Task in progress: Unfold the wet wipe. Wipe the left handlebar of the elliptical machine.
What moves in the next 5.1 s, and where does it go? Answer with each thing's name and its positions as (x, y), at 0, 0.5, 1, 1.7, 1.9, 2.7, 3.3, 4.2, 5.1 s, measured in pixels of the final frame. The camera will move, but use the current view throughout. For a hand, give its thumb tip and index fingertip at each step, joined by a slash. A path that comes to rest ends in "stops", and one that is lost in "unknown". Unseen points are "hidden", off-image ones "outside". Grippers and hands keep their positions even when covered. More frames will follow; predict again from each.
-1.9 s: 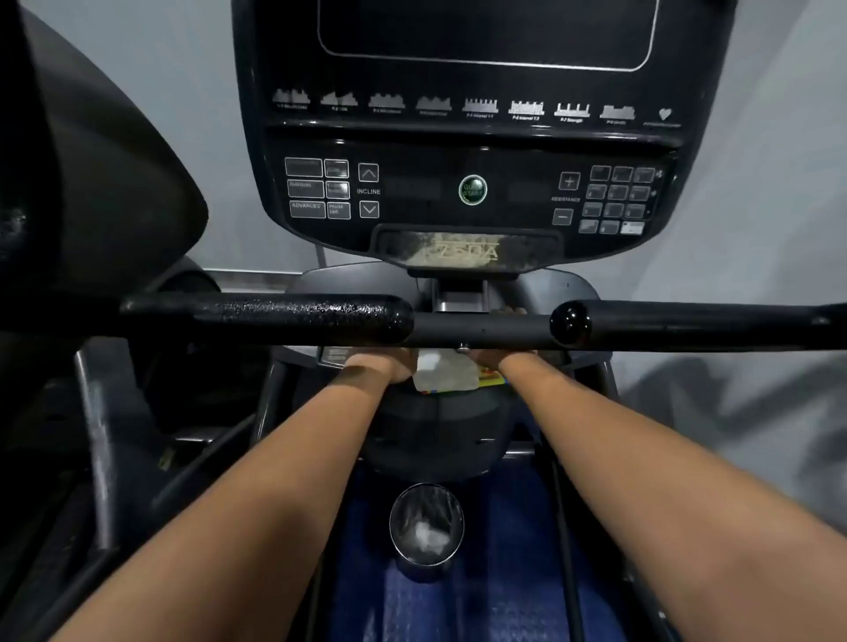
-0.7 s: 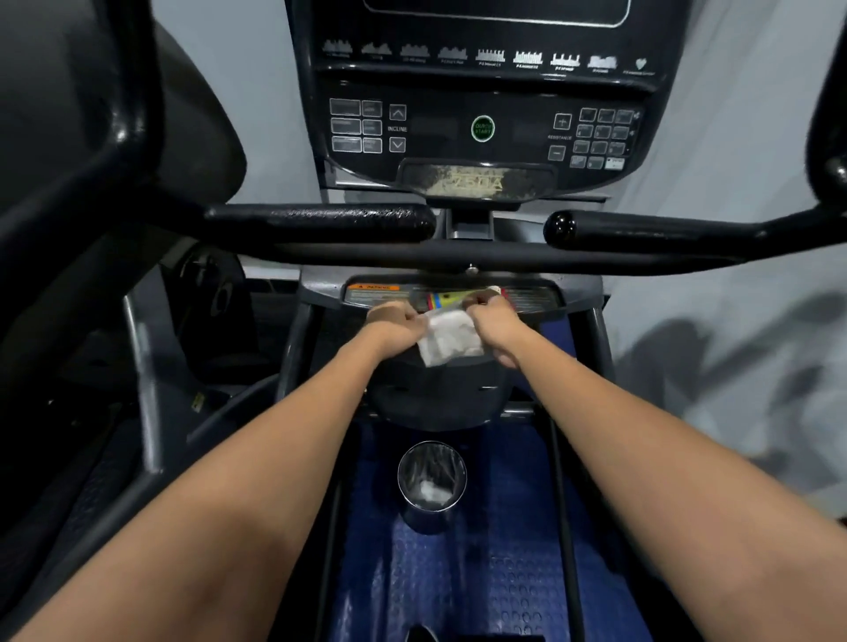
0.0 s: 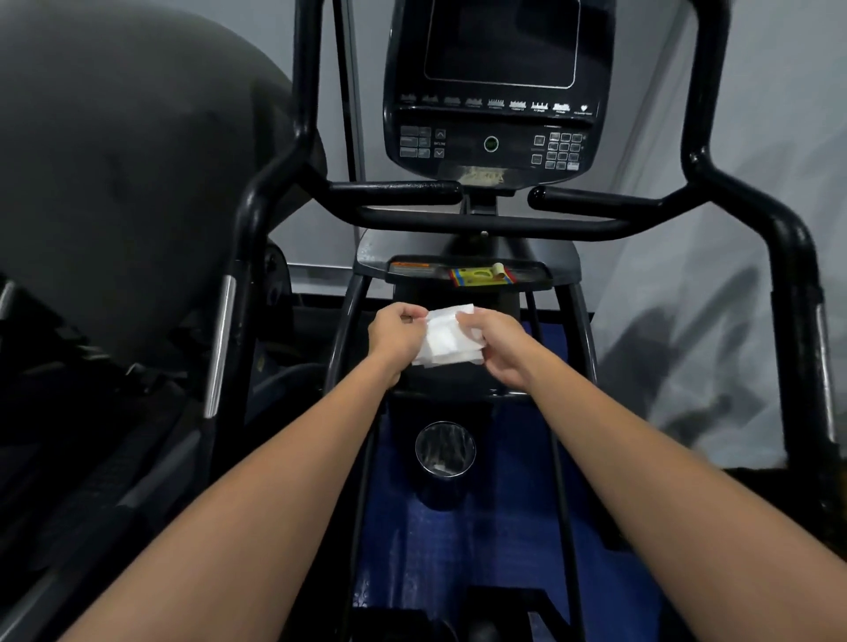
white wet wipe: (447, 336) (473, 280) (466, 271) (448, 267) (448, 269) (456, 274) (450, 300) (206, 464) outside
left hand: (420, 319)/(426, 313) (459, 272)/(465, 271) (467, 255)/(461, 264) (439, 246)/(437, 258) (434, 251)/(437, 258) (445, 248)/(443, 259) (411, 276)/(416, 271) (150, 483)/(168, 482) outside
right hand: (459, 320)/(450, 317) (481, 274)/(475, 266) (469, 267)/(462, 263) (487, 253)/(478, 251) (475, 258)/(471, 256) (457, 284)/(457, 267) (459, 296)/(460, 301) (241, 447)/(230, 450) outside

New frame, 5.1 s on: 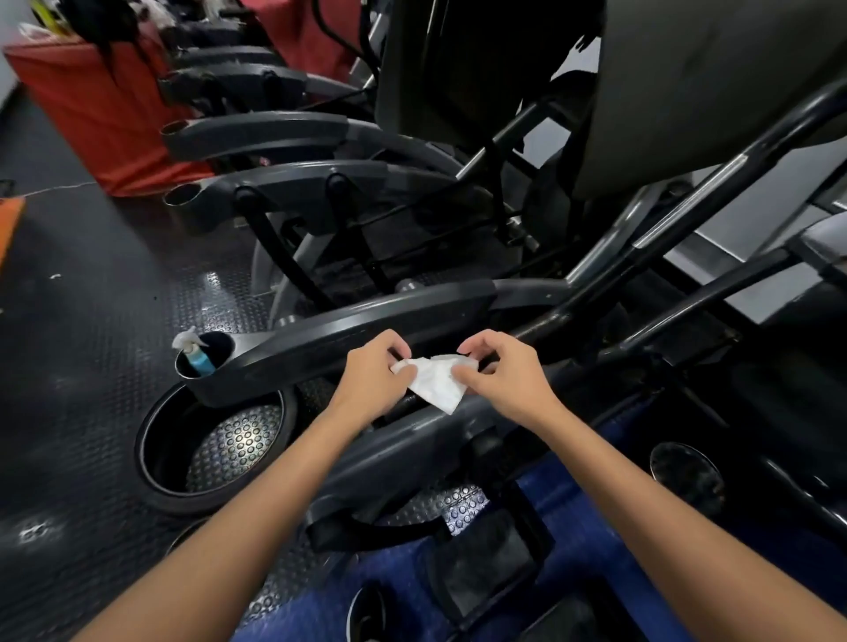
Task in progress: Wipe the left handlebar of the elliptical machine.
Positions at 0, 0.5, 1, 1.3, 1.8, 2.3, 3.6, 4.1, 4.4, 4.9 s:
white wet wipe: (438, 380) (451, 382) (434, 384) (448, 379) (457, 372) (422, 385) (444, 367) (454, 376) (489, 349) (497, 356)
left hand: (408, 368)/(410, 360) (442, 379)/(437, 363) (430, 385)/(414, 395) (440, 387)/(428, 383) (455, 378)/(439, 384) (429, 388)/(410, 425) (451, 367)/(436, 412) (452, 388)/(429, 381) (497, 352)/(477, 387) (492, 373)/(468, 365)
right hand: (461, 370)/(461, 356) (489, 363)/(465, 352) (502, 342)/(493, 331) (502, 339)/(495, 326) (500, 341)/(493, 333) (500, 341)/(494, 332) (517, 325)/(507, 322) (531, 320)/(522, 310) (552, 309)/(546, 305) (569, 292)/(569, 300)

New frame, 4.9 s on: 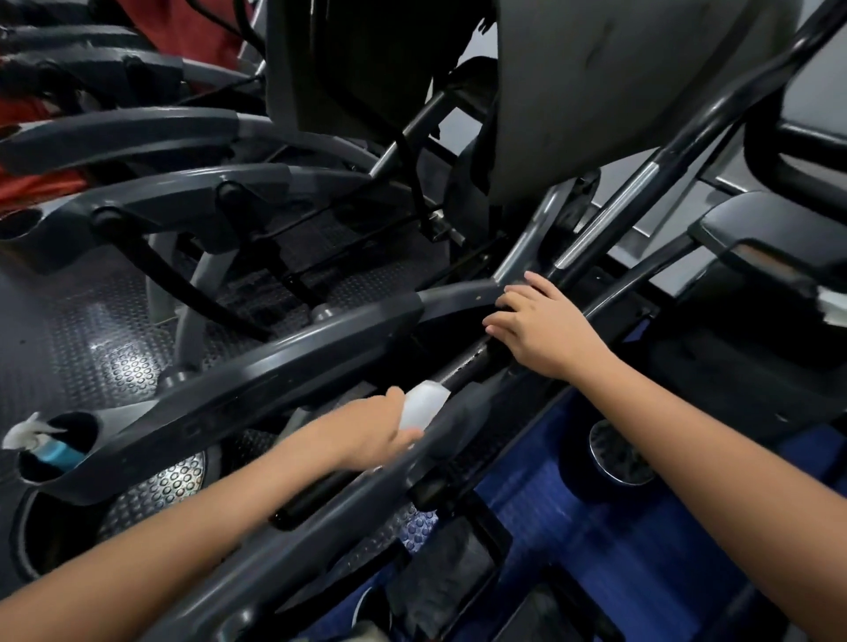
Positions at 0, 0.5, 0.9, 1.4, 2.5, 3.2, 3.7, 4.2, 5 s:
white wet wipe: (423, 406) (457, 375) (466, 364) (444, 387) (426, 401) (397, 414) (447, 380) (387, 423) (379, 426)
left hand: (420, 429)/(393, 421) (461, 397)/(435, 399) (474, 378)/(447, 389) (434, 412)/(410, 394) (427, 430)/(402, 412) (415, 420)/(407, 462) (457, 406)/(431, 387) (418, 433)/(373, 469) (406, 444)/(366, 471)
right hand: (493, 323)/(495, 326) (514, 294)/(523, 300) (512, 297)/(518, 301) (533, 274)/(538, 279) (508, 291)/(524, 292) (493, 318)/(508, 324) (490, 318)/(500, 321) stops

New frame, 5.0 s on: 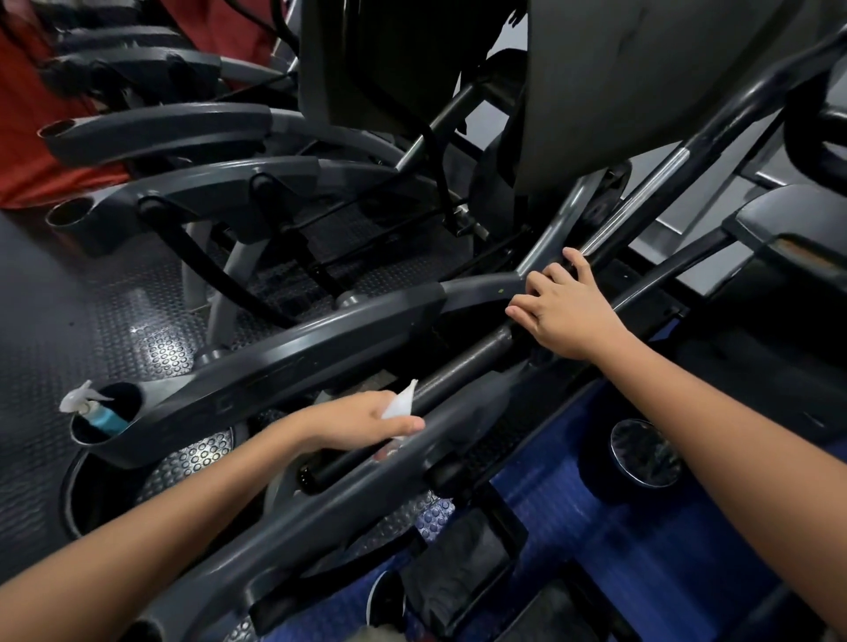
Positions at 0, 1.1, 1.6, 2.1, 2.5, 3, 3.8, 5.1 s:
white wet wipe: (401, 404) (442, 380) (423, 393) (446, 379) (426, 395) (408, 407) (412, 405) (404, 408)
left hand: (427, 421)/(388, 446) (457, 407)/(428, 391) (450, 395)/(406, 436) (457, 380)/(438, 384) (440, 399)/(407, 443) (421, 405)/(395, 420) (424, 400)/(394, 424) (417, 403)/(394, 446)
right hand: (512, 306)/(523, 312) (510, 308)/(521, 313) (511, 309)/(523, 312) (510, 308)/(524, 314) (510, 316)/(516, 299) (520, 329)/(527, 291) (518, 327)/(521, 295) (516, 328)/(517, 295)

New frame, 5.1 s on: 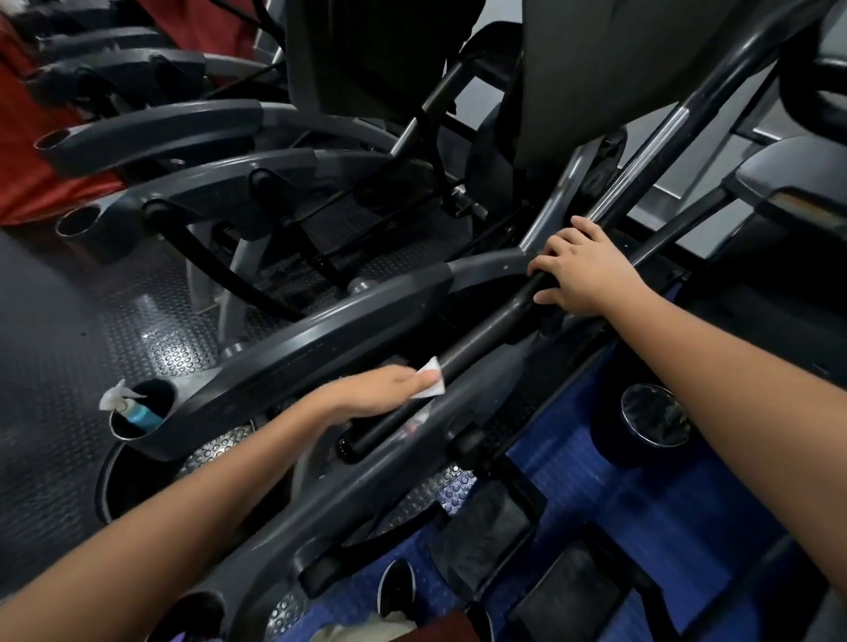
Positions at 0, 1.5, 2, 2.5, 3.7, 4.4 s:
white wet wipe: (429, 379) (558, 261) (579, 238) (553, 228) (662, 158) (668, 127)
left hand: (442, 373)/(422, 415) (571, 273)/(558, 259) (593, 245)/(589, 240) (551, 211)/(561, 215) (673, 115)/(653, 168) (713, 110)/(675, 165)
right hand: (528, 297)/(527, 266) (621, 170)/(614, 168) (680, 94)/(671, 110) (674, 100)/(668, 115) (726, 37)/(700, 63) (726, 27)/(695, 63)

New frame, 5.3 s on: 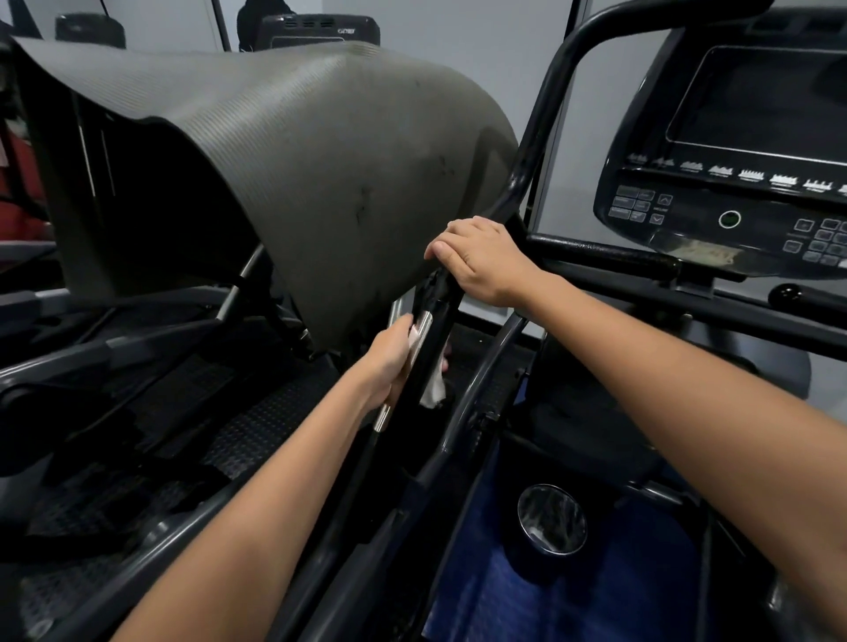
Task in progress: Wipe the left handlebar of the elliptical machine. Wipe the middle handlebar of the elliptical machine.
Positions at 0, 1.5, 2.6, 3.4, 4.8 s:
white wet wipe: (433, 388) (443, 291) hidden hidden (495, 246)
left hand: (415, 321)/(443, 349) (460, 290)/(450, 299) (494, 238)/(466, 249) (465, 254)/(467, 232) (512, 210)/(502, 244)
right hand: (440, 244)/(430, 259) (471, 221)/(457, 222) (538, 227)/(527, 227) (584, 249)/(581, 232) (606, 256)/(605, 237)

